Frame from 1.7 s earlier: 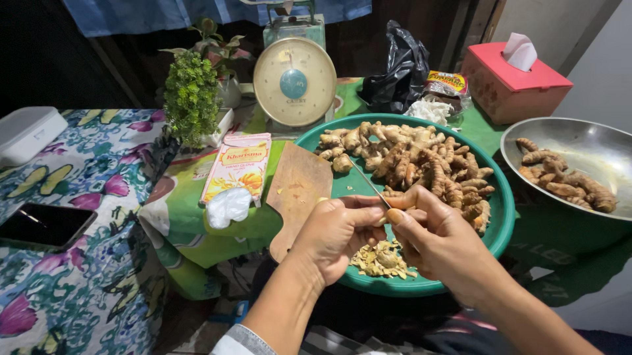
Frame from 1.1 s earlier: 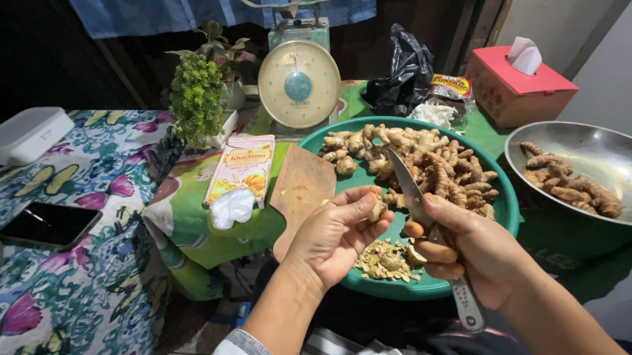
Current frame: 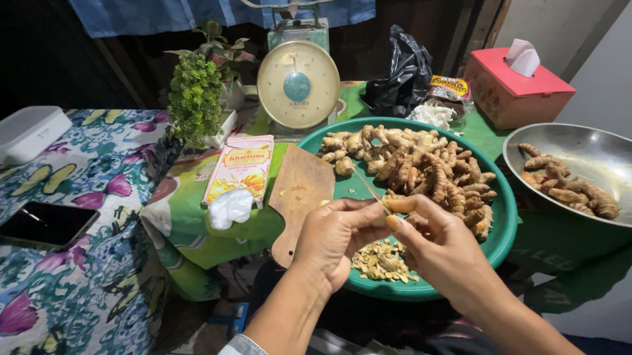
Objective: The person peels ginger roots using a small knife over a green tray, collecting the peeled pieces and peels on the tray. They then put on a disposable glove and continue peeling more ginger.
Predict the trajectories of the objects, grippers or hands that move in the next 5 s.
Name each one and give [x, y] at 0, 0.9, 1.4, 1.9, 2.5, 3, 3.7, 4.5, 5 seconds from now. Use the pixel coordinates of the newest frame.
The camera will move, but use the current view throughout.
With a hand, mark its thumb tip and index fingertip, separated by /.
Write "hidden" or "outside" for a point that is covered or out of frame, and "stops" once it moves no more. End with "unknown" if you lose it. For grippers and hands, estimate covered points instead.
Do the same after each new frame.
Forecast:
small steel knife: [389, 214] [389, 222] [403, 238] [402, 242] [405, 241] [424, 237] [404, 234] [384, 213] [405, 237]
small ginger piece: [380, 210] [372, 206] [378, 208] [372, 208] [377, 210] [374, 207] [373, 200] [369, 203] [369, 205]
left hand: [376, 205]/[377, 205] [365, 204]/[363, 195] [375, 208]/[371, 201] [368, 205]/[364, 197] [375, 205]/[371, 200] [363, 201]/[368, 194] [365, 202]/[367, 187] [369, 200]/[367, 190] [372, 198]/[363, 194]
right hand: [387, 217]/[381, 212] [396, 227]/[384, 204] [393, 214]/[381, 215] [389, 221]/[374, 211] [391, 219]/[380, 216] [418, 201]/[412, 234] [399, 227]/[387, 198] [380, 214]/[373, 206] [393, 206]/[381, 211]

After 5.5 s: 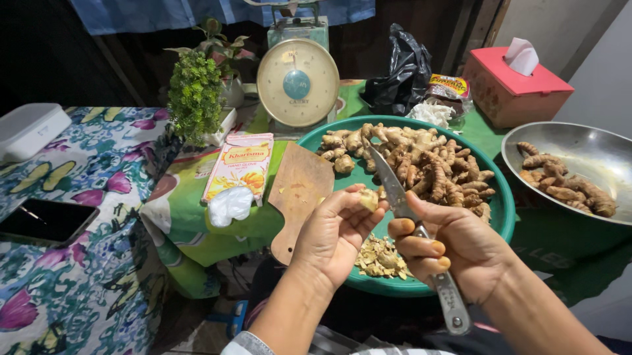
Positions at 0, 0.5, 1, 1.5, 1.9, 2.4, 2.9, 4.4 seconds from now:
small steel knife: [417, 229] [419, 227] [386, 214] [388, 214] [401, 230] [414, 234] [386, 218] [408, 237]
small ginger piece: [368, 200] [370, 197] [368, 198] [369, 199] [374, 205] [374, 211] [368, 201] [375, 214]
left hand: [354, 195]/[358, 188] [358, 194]/[359, 188] [355, 196]/[356, 190] [362, 194]/[364, 190] [366, 200]/[365, 193] [360, 206]/[366, 204] [353, 201]/[358, 196] [366, 206]/[367, 201]
right hand: [414, 193]/[405, 225] [408, 208]/[399, 186] [387, 221]/[378, 195] [382, 218]/[374, 198] [387, 210]/[379, 206] [404, 203]/[394, 226] [385, 220]/[375, 208] [401, 211]/[388, 214]

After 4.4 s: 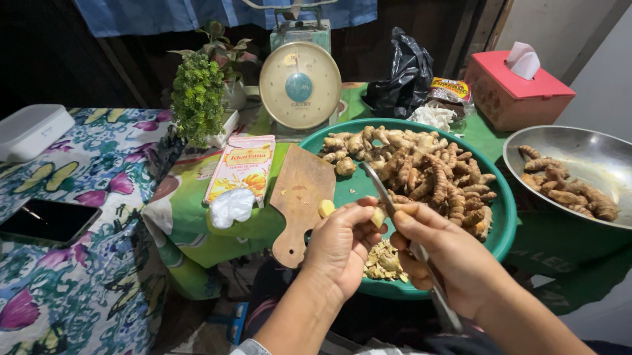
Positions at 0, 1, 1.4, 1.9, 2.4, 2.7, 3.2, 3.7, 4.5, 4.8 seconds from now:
small steel knife: [411, 241] [411, 245] [412, 248] [412, 246] [408, 249] stops
left hand: [368, 209]/[369, 204] [362, 213]/[360, 202] [364, 212]/[366, 204] [365, 217]/[363, 208] [364, 218]/[362, 211] stops
right hand: [404, 215]/[391, 218] [406, 220]/[396, 242] [404, 223]/[384, 208] [400, 214]/[396, 241] [396, 218]/[385, 230] [395, 220]/[381, 227] stops

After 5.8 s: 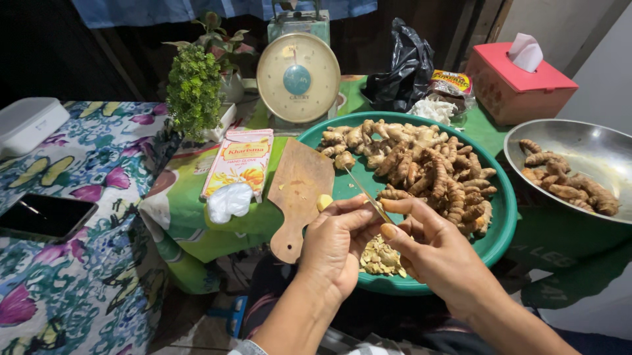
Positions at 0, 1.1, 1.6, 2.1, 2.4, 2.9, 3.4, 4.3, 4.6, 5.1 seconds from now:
small steel knife: [394, 227] [408, 239] [415, 237] [405, 244] [400, 245] [414, 241] [408, 241] [430, 248] [461, 236] [513, 238]
small ginger piece: [375, 211] [378, 210] [380, 207] [374, 206] [373, 206] [371, 204] [370, 206] [337, 208] [337, 200] hidden
left hand: [365, 211]/[360, 200] [379, 210]/[383, 204] [376, 204]/[377, 196] [369, 206]/[362, 194] [367, 209]/[359, 198] [366, 210]/[363, 194] [362, 208]/[361, 194] [345, 210]/[338, 198] [337, 222]/[331, 206] [367, 234]/[367, 215]
right hand: [382, 226]/[379, 212] [392, 220]/[381, 209] [406, 210]/[388, 211] [397, 224]/[385, 197] [389, 227]/[381, 206] [401, 212]/[387, 223] [399, 216]/[382, 209] [427, 217]/[411, 219] [449, 210]/[443, 235] [485, 224]/[490, 227]

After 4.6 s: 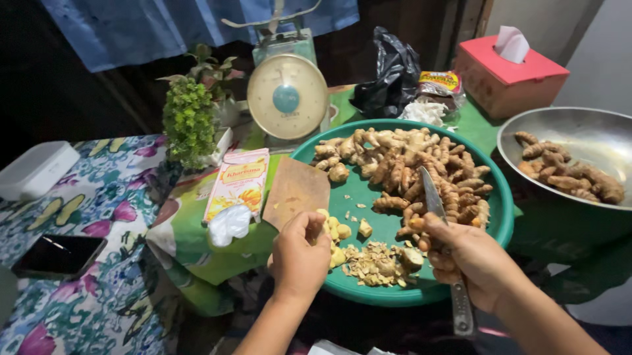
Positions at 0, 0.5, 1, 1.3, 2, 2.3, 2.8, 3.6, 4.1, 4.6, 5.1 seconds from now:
small steel knife: [446, 243] [498, 240] [494, 243] [490, 242] [470, 245] [412, 266] [406, 280] [404, 267] [408, 263] [418, 268] [402, 275]
small ginger piece: [365, 229] [365, 229] [371, 229] [375, 229] [386, 230] [377, 234] [373, 231] [377, 235] [380, 232] [379, 229] [372, 231]
left hand: [325, 238]/[318, 224] [357, 248]/[355, 229] [360, 235]/[360, 236] [357, 239]/[362, 240] [384, 231]/[381, 221] [371, 242]/[372, 228] [360, 236]/[363, 227] [370, 232]/[373, 232] [369, 231]/[371, 230] [365, 232]/[369, 227] [365, 233]/[364, 231]
right hand: [432, 217]/[429, 243] [469, 229]/[475, 231] [465, 230]/[470, 234] [461, 232]/[465, 234] [463, 213]/[445, 231] [411, 257]/[397, 242] [392, 260]/[382, 229] [386, 239]/[377, 234] [393, 236]/[384, 235] [407, 228]/[395, 236] [384, 250]/[377, 231]

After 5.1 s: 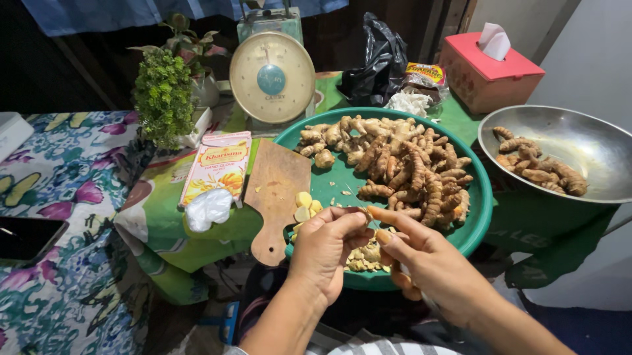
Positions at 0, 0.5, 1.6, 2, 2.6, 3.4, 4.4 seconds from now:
small steel knife: [397, 258] [401, 250] [413, 253] [413, 255] [398, 257] [394, 257] [376, 233]
left hand: [360, 216]/[359, 215] [370, 213]/[370, 212] [349, 211]/[351, 206] [350, 217]/[344, 217] [347, 217]/[345, 207] [353, 219]/[350, 206] [357, 217]/[357, 218]
right hand: [381, 233]/[372, 214] [386, 222]/[374, 215] [405, 217]/[393, 227] [405, 217]/[396, 223] [383, 230]/[369, 216] [378, 234]/[367, 216] [376, 234]/[364, 220]

